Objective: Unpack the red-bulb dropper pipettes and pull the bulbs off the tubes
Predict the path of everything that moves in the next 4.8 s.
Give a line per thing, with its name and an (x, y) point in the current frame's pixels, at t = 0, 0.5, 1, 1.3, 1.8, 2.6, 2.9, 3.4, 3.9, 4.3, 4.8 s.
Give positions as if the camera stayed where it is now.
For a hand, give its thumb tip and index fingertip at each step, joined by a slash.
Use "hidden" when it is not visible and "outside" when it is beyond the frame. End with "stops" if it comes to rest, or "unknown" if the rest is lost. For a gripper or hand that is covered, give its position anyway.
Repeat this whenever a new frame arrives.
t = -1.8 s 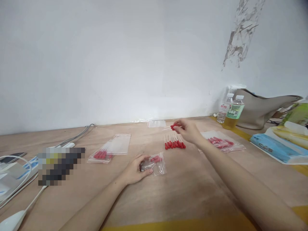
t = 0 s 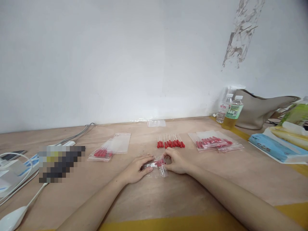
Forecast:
clear zip bag: (154, 166) (155, 166) (156, 164) (149, 169) (145, 169) (127, 151) (120, 144) stops
clear zip bag: (103, 151) (103, 151) (103, 151) (103, 151) (103, 151) (103, 151) (103, 151) (102, 151) (100, 146) (152, 167) (167, 168)
red-bulb droppers: (157, 162) (162, 160) (168, 158) (178, 142) (165, 138) (165, 142) (165, 142) (165, 142) hidden hidden hidden
bunch of red-bulb droppers: hidden hidden hidden hidden hidden hidden hidden hidden hidden (148, 171) (163, 170)
left hand: (153, 168)/(155, 157) (154, 170)/(156, 156) (152, 168)/(153, 157) (151, 169)/(152, 160) (148, 162)/(151, 154) (126, 145)/(119, 136) (115, 140)/(107, 135) (108, 143)/(100, 149) (94, 138)/(90, 143) (150, 157)/(145, 155) (156, 168)/(153, 157)
right hand: (162, 166)/(164, 160) (165, 163)/(167, 159) (172, 160)/(172, 157) (186, 137)/(184, 136) (166, 140)/(161, 139) (169, 160)/(166, 155) (169, 158)/(167, 155) (169, 158)/(167, 155) (170, 158)/(168, 156) (171, 156)/(169, 145) (170, 162)/(170, 156)

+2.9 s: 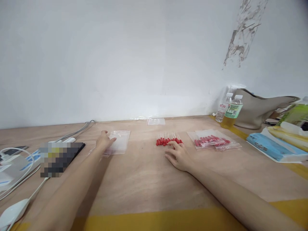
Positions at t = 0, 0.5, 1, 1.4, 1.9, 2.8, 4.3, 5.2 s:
clear zip bag: (102, 147) (102, 148) (99, 143) (150, 164) (165, 165) (167, 170) (166, 167) (165, 162)
bunch of red-bulb droppers: hidden hidden hidden (146, 168) (161, 167) (163, 170) (160, 167) (162, 162)
left hand: (114, 137)/(107, 132) (108, 140)/(99, 145) (94, 135)/(89, 139) (149, 154)/(144, 152) (154, 165)/(151, 154) (156, 167)/(157, 163) (148, 159)/(149, 164) (157, 159)/(156, 160)
right hand: (168, 155)/(165, 153) (168, 155)/(165, 153) (168, 156)/(166, 154) (169, 154)/(167, 143) (168, 160)/(168, 153) (153, 159)/(148, 161) (158, 156)/(157, 157) (171, 163)/(165, 157)

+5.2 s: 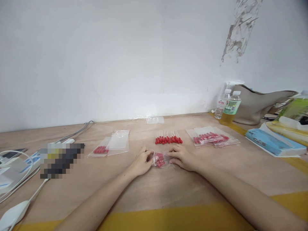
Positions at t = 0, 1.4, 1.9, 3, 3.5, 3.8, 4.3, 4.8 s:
bunch of red-bulb droppers: (161, 160) (153, 158) (151, 159) (113, 138) (151, 136) (153, 139) stops
left hand: (156, 158)/(155, 158) (149, 157)/(151, 156) (150, 165)/(152, 157) (114, 141)/(116, 137) (153, 139)/(154, 138) (156, 147)/(153, 137) (142, 158)/(140, 155) (152, 160)/(149, 159)

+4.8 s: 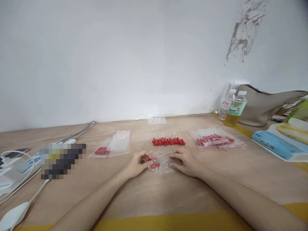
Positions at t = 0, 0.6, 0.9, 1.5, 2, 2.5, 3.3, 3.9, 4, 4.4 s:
clear zip bag: (161, 162) (161, 162) (162, 162) (160, 163) (159, 163) (159, 163) (159, 163) (158, 169) (157, 172) hidden
clear zip bag: (103, 148) (103, 148) (103, 148) (103, 148) (103, 148) (103, 148) (103, 148) (103, 148) (103, 148) (110, 147)
pair of red-bulb droppers: (155, 162) (156, 161) (154, 161) (148, 163) (134, 150) (146, 139) (150, 143) stops
left hand: (154, 162)/(151, 161) (153, 164)/(154, 161) (152, 164)/(154, 163) (142, 165)/(148, 158) (132, 150)/(131, 147) (146, 144)/(150, 143) (146, 149)/(150, 147) (148, 164)/(146, 151) (147, 168)/(145, 158) unknown
right hand: (172, 165)/(168, 158) (172, 165)/(169, 159) (172, 165)/(169, 159) (172, 166)/(170, 160) (172, 165)/(170, 160) (172, 165)/(170, 160) (172, 165)/(170, 160) (173, 175)/(165, 161) (172, 175)/(165, 161) (173, 168)/(168, 160)

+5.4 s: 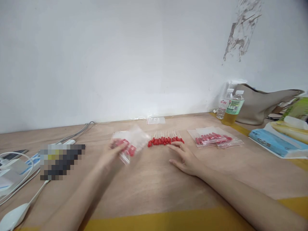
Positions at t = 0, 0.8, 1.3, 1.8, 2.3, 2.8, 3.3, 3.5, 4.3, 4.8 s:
clear zip bag: (130, 144) (163, 163) (168, 166) (167, 172) (169, 180) (168, 179) (164, 164) (165, 163) (166, 160) (167, 162)
bunch of red-bulb droppers: (126, 142) (160, 157) (162, 161) (163, 165) (165, 170) (163, 170) (162, 160) (163, 160) (162, 157) (161, 160)
pair of red-bulb droppers: (133, 150) (162, 167) (166, 168) (166, 174) (165, 178) (163, 177) (163, 167) (164, 167) stops
left hand: (127, 143)/(122, 141) (153, 161)/(150, 158) (157, 161)/(155, 158) (158, 166)/(156, 162) (159, 163)/(158, 165) (159, 160)/(157, 165) (151, 161)/(155, 159) (154, 162)/(158, 159) (162, 161)/(158, 154) (163, 164)/(161, 159)
right hand: (173, 161)/(169, 148) (171, 170)/(165, 155) (159, 155)/(151, 157) (158, 161)/(152, 160) (158, 160)/(157, 161) (157, 162)/(156, 164) (170, 169)/(173, 164) (173, 168)/(174, 160) (173, 162)/(173, 155) (173, 163)/(173, 157)

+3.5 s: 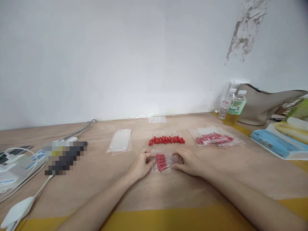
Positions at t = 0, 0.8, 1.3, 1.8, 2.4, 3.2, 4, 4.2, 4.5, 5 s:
bunch of red-bulb droppers: (164, 158) (163, 155) (161, 158) (160, 157) (135, 149) (149, 139) stops
left hand: (155, 160)/(158, 158) (162, 159)/(159, 152) (163, 162)/(161, 157) (159, 159)/(161, 159) (129, 148)/(130, 148) (148, 143)/(145, 141) (147, 148)/(146, 146) (155, 163)/(159, 161) (166, 168)/(169, 162) (160, 165)/(166, 161)

